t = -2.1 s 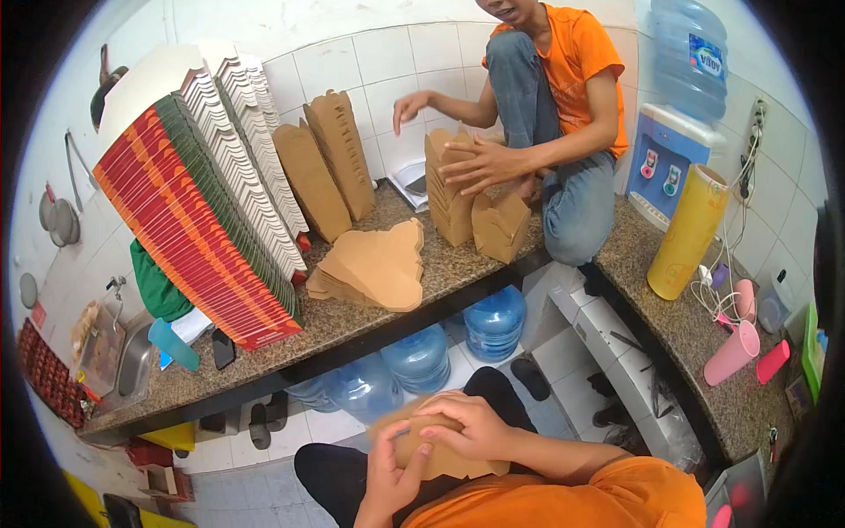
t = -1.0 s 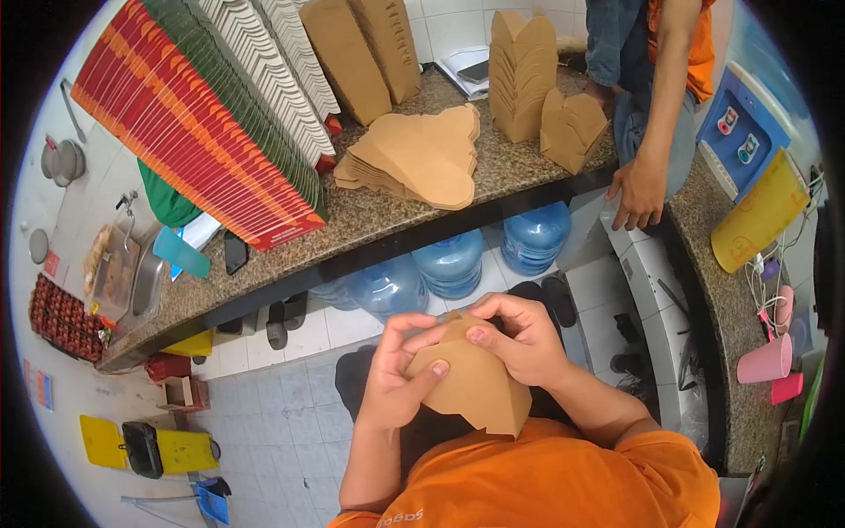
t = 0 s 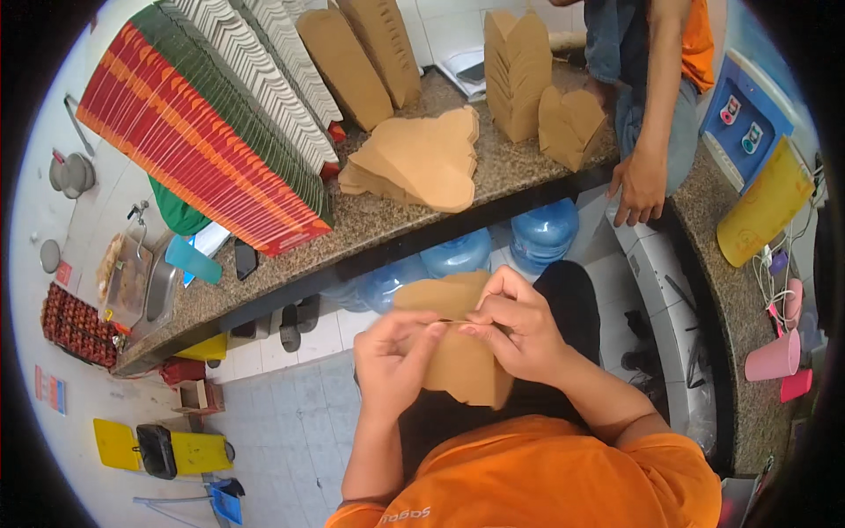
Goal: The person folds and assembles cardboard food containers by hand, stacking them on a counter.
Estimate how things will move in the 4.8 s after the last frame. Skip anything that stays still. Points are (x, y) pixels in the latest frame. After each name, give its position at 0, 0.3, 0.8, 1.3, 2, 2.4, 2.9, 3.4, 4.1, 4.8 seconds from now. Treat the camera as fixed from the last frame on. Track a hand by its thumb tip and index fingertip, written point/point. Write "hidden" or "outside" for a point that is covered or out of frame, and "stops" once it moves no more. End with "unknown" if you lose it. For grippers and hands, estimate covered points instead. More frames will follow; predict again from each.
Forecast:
brown cardboard food container: (458, 346) (443, 372) (448, 405) (454, 398) (432, 335) (411, 331) (414, 338) (415, 327) (404, 330) (446, 371)
left hand: (437, 326)/(431, 307) (448, 354)/(437, 316) (461, 401)/(463, 373) (462, 408)/(467, 379) (431, 369)/(420, 347) (439, 386)/(411, 374) (422, 353)/(415, 320) (447, 366)/(429, 329) (394, 358)/(362, 321) (434, 359)/(416, 335)
right hand: (466, 331)/(478, 325) (474, 332)/(472, 326) (498, 414)/(491, 407) (499, 397)/(525, 391) (461, 371)/(452, 358) (462, 344)/(462, 345) (470, 340)/(475, 336) (471, 337)/(495, 375) (480, 356)/(486, 330) (449, 363)/(445, 350)

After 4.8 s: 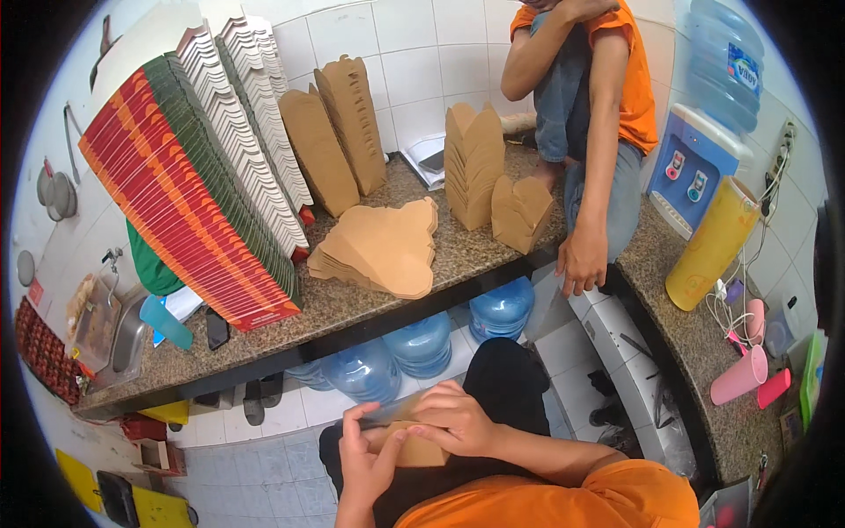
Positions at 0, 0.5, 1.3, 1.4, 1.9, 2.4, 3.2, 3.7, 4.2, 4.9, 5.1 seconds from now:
brown cardboard food container: (412, 440) (377, 387) (387, 419) (390, 413) (417, 445) (422, 470) (428, 483) (366, 410) (391, 390) (399, 430) (428, 442)
short stack of folded cardboard containers: (522, 213) (522, 213) (522, 213) (522, 213) (522, 213) (522, 213) (522, 213) (522, 213) (518, 208) (458, 421) (476, 434)
left hand: (399, 430)/(382, 409) (418, 420)/(409, 417) (403, 430)/(395, 408) (413, 436)/(404, 414) (427, 459)/(418, 432) (427, 485)/(428, 462) (437, 514)/(436, 487) (329, 428)/(374, 391) (334, 406)/(383, 371) (365, 413)/(397, 395) (416, 428)/(423, 398)
right hand: (414, 433)/(409, 421) (420, 394)/(418, 395) (422, 417)/(431, 424) (424, 426)/(441, 443) (422, 431)/(412, 400) (432, 455)/(433, 453) (460, 498)/(479, 478) (435, 424)/(450, 419) (522, 223)/(530, 191) (482, 455)/(457, 449) (455, 453)/(436, 442)

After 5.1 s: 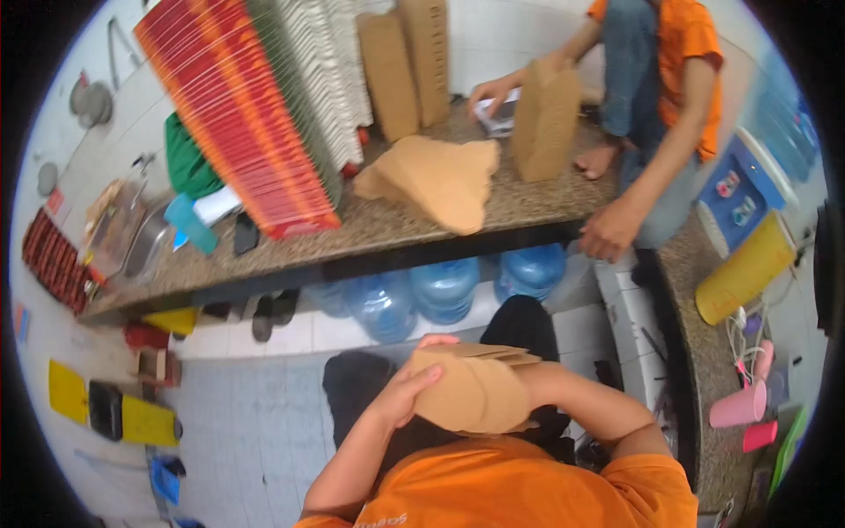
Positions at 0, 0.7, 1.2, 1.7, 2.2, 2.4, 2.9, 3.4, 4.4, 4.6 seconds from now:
short stack of folded cardboard containers: (495, 388) (483, 237) (578, 173) (588, 172) stops
brown cardboard container blank: hidden hidden hidden hidden (439, 167) (434, 167) (435, 381) (437, 407) (447, 393) (443, 379)
left hand: (440, 369)/(449, 340) (394, 340)/(414, 308) (428, 356)/(426, 349) (420, 354)/(420, 350) (414, 354)/(412, 348) (415, 350)/(410, 342) (389, 405)/(390, 363) (409, 398)/(386, 361) (442, 385)/(423, 321) (437, 365)/(424, 329)
right hand: (472, 404)/(455, 388) (511, 275)/(513, 260) (574, 162)/(573, 144) (467, 237)/(472, 214) (463, 219)/(464, 212) (476, 206)/(474, 201) (483, 374)/(466, 363) (424, 390)/(422, 359) (448, 349)/(445, 339) (454, 351)/(452, 342)

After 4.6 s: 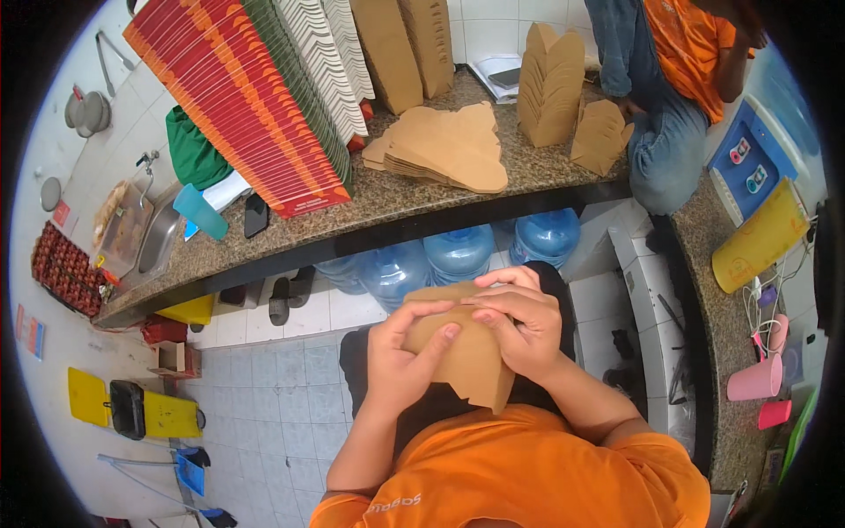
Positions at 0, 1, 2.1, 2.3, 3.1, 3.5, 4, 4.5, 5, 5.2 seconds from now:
brown cardboard container blank: (462, 346) (432, 368) (450, 341) (446, 348) (400, 312) (400, 326) (408, 320) (418, 322) (448, 358) (440, 365)
left hand: (456, 331)/(442, 294) (438, 363)/(436, 325) (438, 356)/(421, 332) (429, 350)/(412, 323) (425, 347)/(403, 307) (418, 345)/(405, 311) (434, 350)/(420, 319) (383, 349)/(387, 305) (432, 364)/(426, 324) (431, 365)/(427, 331)
right hand: (474, 316)/(471, 307) (481, 367)/(472, 361) (448, 340)/(445, 305) (450, 347)/(446, 331) (454, 343)/(461, 331) (462, 322)/(470, 311) (458, 335)/(482, 361) (460, 356)/(472, 370) (454, 345)/(450, 311) (454, 350)/(453, 343)

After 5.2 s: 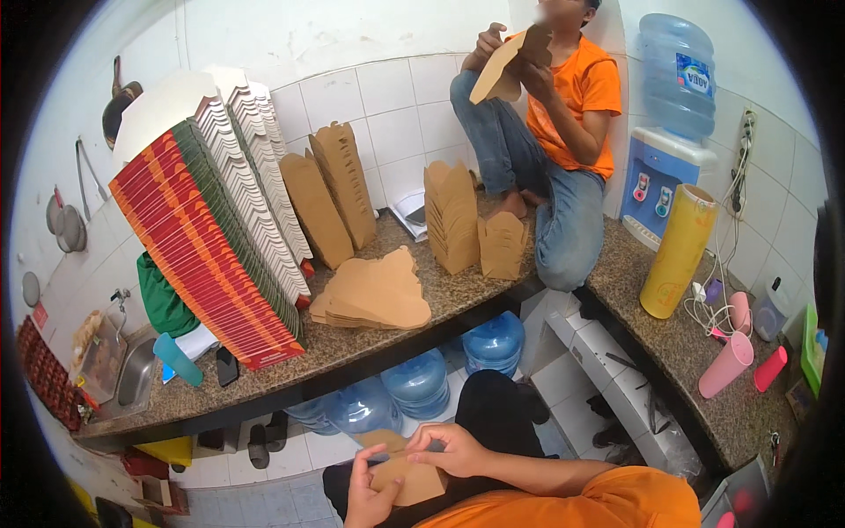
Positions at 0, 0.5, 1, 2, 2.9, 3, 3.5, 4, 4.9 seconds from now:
brown cardboard container blank: (404, 473) (368, 445) (367, 448) (374, 460) (374, 450) stops
left hand: (397, 475)/(387, 448) (394, 472)/(384, 458) (373, 474)/(359, 437) (390, 479)/(385, 457) (405, 464)/(391, 445) (406, 462)/(390, 443) (402, 464)/(389, 445) (407, 463)/(394, 446) (409, 460)/(396, 444)
right hand: (413, 459)/(411, 454) (411, 448)/(403, 448) (405, 459)/(405, 447) (415, 463)/(409, 457) (413, 457)/(432, 458) (414, 452)/(427, 447) (419, 453)/(423, 442) (407, 450)/(426, 467) (424, 448)/(440, 464)

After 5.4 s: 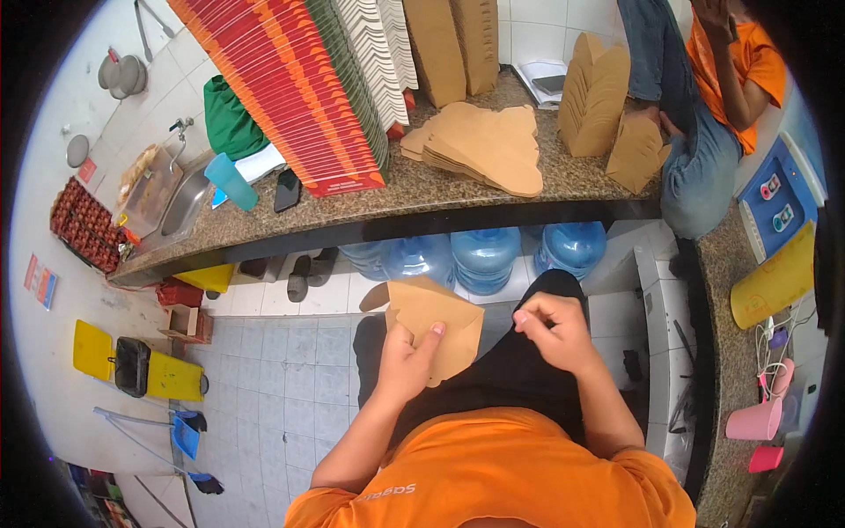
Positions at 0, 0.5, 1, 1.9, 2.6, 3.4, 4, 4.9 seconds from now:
short stack of folded cardboard containers: (636, 153) (636, 153) (636, 153) (636, 153) (636, 153) (628, 169) (520, 370) (540, 222)
brown cardboard container blank: (430, 325) (480, 387) (475, 379) (478, 401) (485, 366) (434, 302) (447, 361) hidden
left hand: (439, 327)/(435, 307) (481, 397)/(484, 361) (475, 388)/(481, 360) (472, 423)/(487, 409) (472, 376)/(445, 338) (367, 302)/(434, 280) (429, 331)/(450, 308) (449, 318)/(443, 287)
right hand: (522, 315)/(525, 322) (492, 375)/(480, 348) (505, 365)/(499, 348) (512, 421)/(499, 426) (516, 390)/(538, 388) (634, 178)/(638, 160) (534, 411)/(508, 394) (596, 262)/(598, 257)

